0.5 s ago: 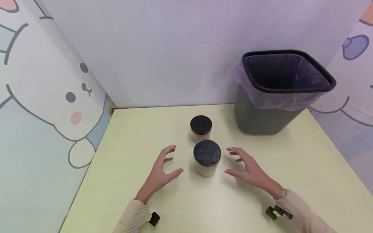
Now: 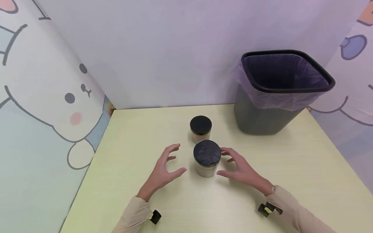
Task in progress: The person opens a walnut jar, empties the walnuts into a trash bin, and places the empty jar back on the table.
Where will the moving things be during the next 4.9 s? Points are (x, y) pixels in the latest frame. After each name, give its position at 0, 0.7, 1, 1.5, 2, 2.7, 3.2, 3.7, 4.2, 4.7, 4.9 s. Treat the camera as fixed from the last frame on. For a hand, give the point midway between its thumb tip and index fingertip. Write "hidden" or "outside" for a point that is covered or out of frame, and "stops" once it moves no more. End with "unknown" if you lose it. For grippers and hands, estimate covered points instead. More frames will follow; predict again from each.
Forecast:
clear plastic walnut jar: (206, 163) (206, 163) (207, 164) (210, 163) (215, 165) (212, 170) (211, 172) (211, 172) (210, 167) stops
round black jar lid: (207, 153) (207, 153) (206, 154) (204, 155) (200, 162) (195, 171) (192, 173) (190, 172) (190, 166) stops
left hand: (182, 158) (184, 158) (186, 159) (191, 160) (196, 164) (200, 174) (197, 176) (196, 175) (194, 166) (196, 167) (197, 172)
right hand: (218, 162) (208, 164) (208, 164) (212, 164) (213, 167) (212, 171) (211, 175) (211, 176) (211, 172) stops

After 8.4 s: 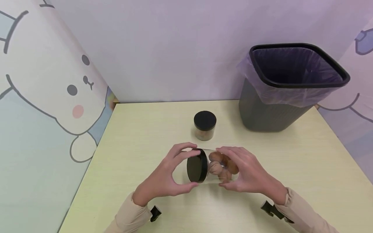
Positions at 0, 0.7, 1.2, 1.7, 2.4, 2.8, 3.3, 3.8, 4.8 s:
clear plastic walnut jar: (218, 166) (219, 166) (219, 166) (220, 168) (221, 166) (225, 166) (231, 163) (240, 160) (259, 153)
round black jar lid: (197, 166) (196, 166) (198, 167) (199, 169) (190, 167) (188, 167) stops
left hand: (200, 171) (201, 169) (202, 168) (201, 175) (194, 168) stops
right hand: (219, 170) (220, 170) (220, 170) (221, 172) (225, 170) (230, 170) (236, 167) (244, 165) (263, 159)

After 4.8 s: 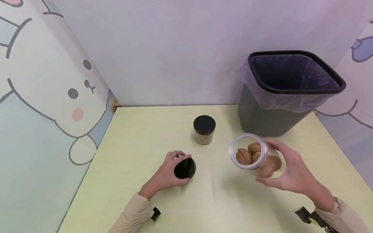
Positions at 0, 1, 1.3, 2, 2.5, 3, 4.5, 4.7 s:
clear plastic walnut jar: (257, 156) (282, 147) (291, 145) (302, 139) (304, 135) (309, 131) (341, 115) hidden
left hand: (190, 170) (190, 174) (191, 169) (204, 141) (212, 127) (220, 109) (262, 87) unknown
right hand: (260, 162) (288, 155) (295, 154) (309, 151) (314, 146) (320, 141) (347, 126) unknown

